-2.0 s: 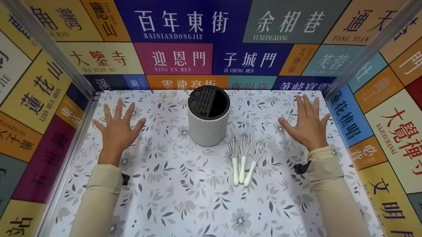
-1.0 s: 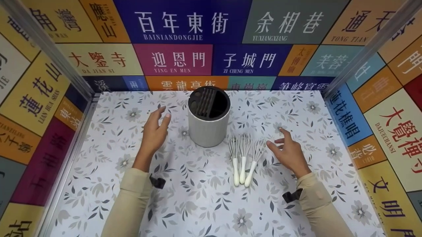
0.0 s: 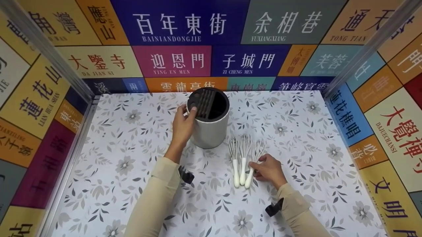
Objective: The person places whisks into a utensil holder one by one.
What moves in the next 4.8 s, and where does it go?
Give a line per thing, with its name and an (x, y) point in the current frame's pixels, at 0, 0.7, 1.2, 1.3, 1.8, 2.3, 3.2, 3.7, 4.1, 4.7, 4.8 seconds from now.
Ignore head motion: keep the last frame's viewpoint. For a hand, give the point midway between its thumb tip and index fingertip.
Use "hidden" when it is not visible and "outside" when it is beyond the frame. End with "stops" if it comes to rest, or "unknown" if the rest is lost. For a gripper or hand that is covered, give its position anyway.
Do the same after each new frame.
white wire whisk: (253, 164) (259, 159) (256, 139) (254, 136) (248, 116) (238, 97) (216, 98) (212, 105) (210, 107) stops
right hand: (258, 158) (263, 152) (259, 135) (259, 131) (251, 113) (240, 93) (219, 96) (215, 99) (213, 101) stops

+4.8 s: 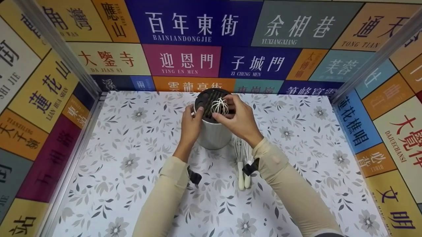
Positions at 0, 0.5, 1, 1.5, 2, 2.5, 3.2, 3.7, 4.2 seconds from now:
right hand: (223, 103) (230, 104) (246, 105) (256, 114) (259, 130) (259, 144) (255, 153) (254, 156) (256, 151)

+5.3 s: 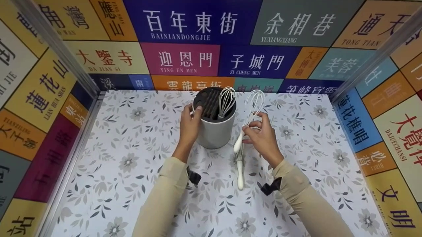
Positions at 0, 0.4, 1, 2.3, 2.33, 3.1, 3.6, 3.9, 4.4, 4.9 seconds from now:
white wire whisk: (247, 124) (244, 109) (238, 92) (224, 103) (224, 103) (227, 102) (221, 108) (220, 111) stops
right hand: (251, 117) (249, 103) (244, 87) (230, 97) (230, 97) (233, 94) (227, 102) (226, 106) (240, 105) (248, 120)

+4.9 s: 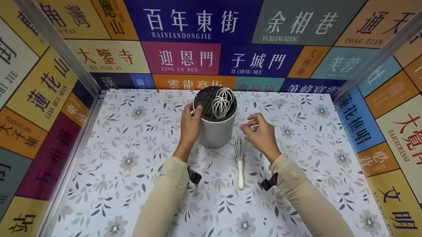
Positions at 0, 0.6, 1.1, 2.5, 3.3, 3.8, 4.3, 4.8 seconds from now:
white wire whisk: (241, 162) (241, 162) (241, 162) (241, 158) (244, 137) (247, 113) (253, 93) (250, 84)
right hand: (248, 119) (249, 133) (247, 145) (246, 150) (249, 128) (253, 105) (260, 86) (258, 78)

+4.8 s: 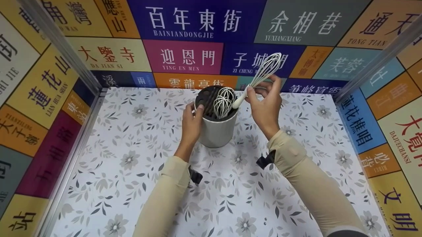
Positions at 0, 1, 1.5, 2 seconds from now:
white wire whisk: (253, 84) (253, 83) (241, 92) (239, 95)
right hand: (261, 78) (259, 79) (247, 86) (245, 91)

